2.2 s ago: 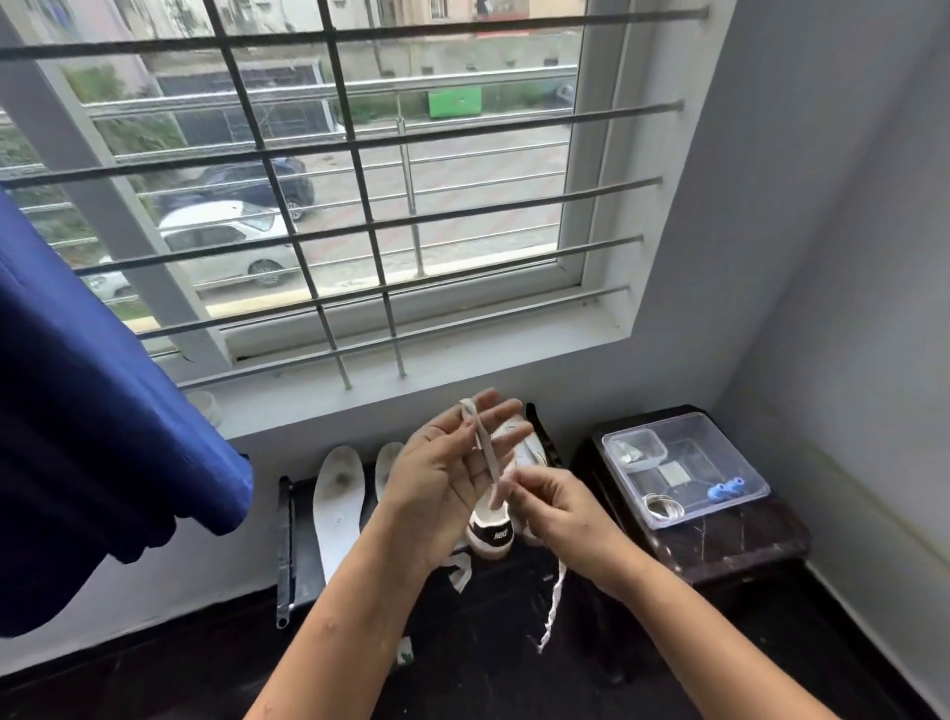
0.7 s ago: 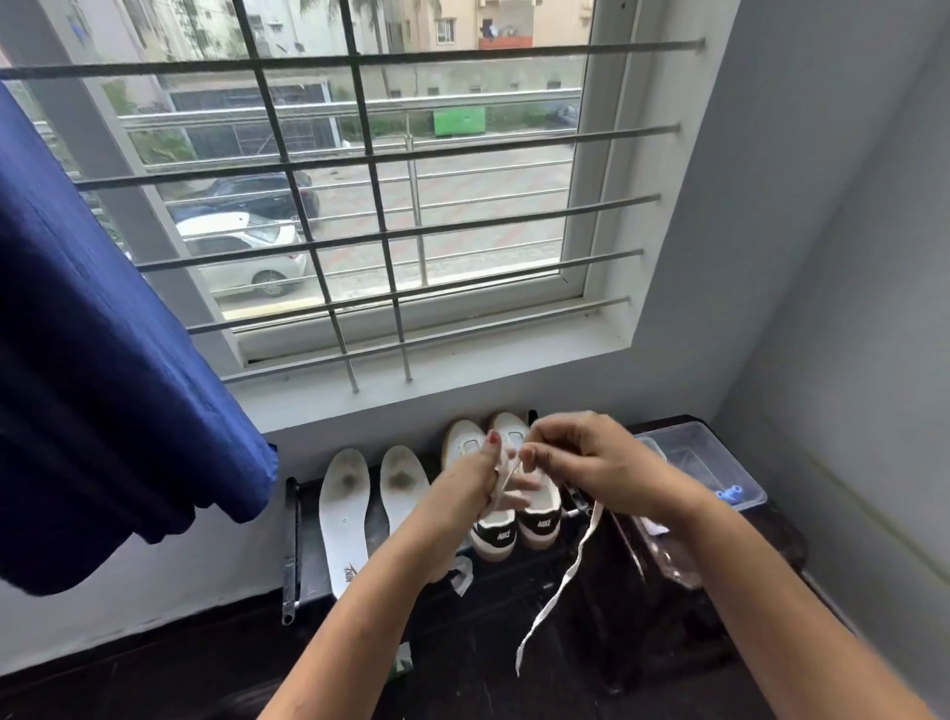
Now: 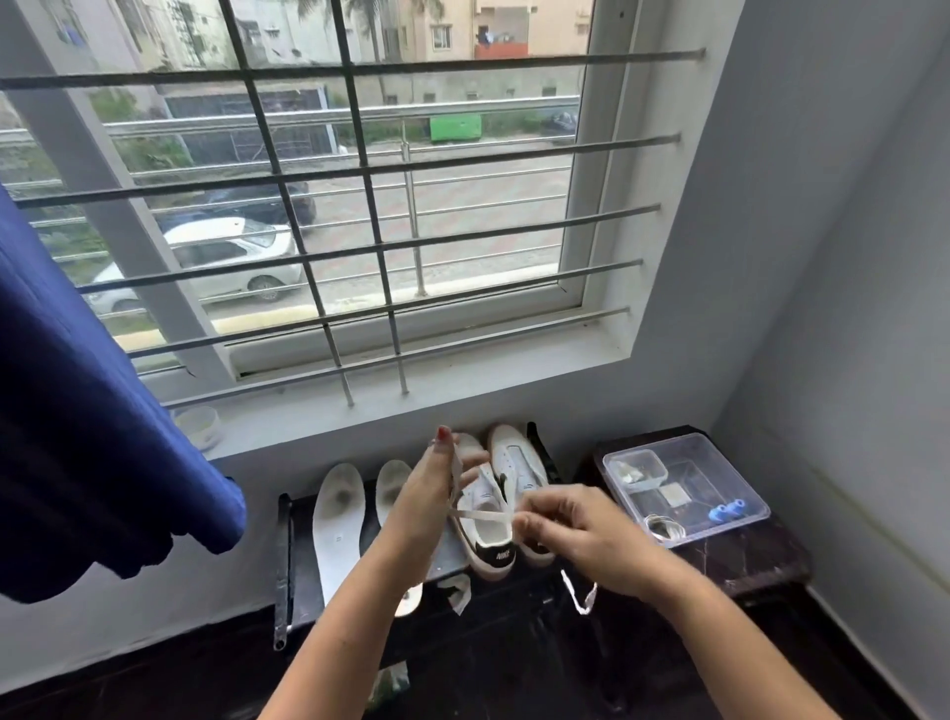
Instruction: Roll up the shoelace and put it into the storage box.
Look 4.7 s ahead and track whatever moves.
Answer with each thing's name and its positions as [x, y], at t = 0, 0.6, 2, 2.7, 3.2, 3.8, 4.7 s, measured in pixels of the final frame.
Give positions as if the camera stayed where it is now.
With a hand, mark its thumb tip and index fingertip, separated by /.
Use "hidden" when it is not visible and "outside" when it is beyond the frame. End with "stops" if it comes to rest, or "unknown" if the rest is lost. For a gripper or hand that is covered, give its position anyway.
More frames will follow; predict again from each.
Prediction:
white shoelace: [475, 505] [487, 456] [538, 494] [512, 489] [520, 522] [544, 516] [645, 470]
left hand: [445, 433]/[472, 441] [452, 402]/[504, 416] [519, 440]/[578, 497] [495, 447]/[520, 466] [502, 477]/[520, 502] [527, 483]/[549, 498] [640, 465]/[646, 457]
right hand: [505, 513]/[514, 541] [503, 507]/[512, 537] [544, 436]/[547, 453] [525, 483]/[512, 494] [530, 517]/[535, 498] [558, 513]/[568, 502] [657, 478]/[663, 475]

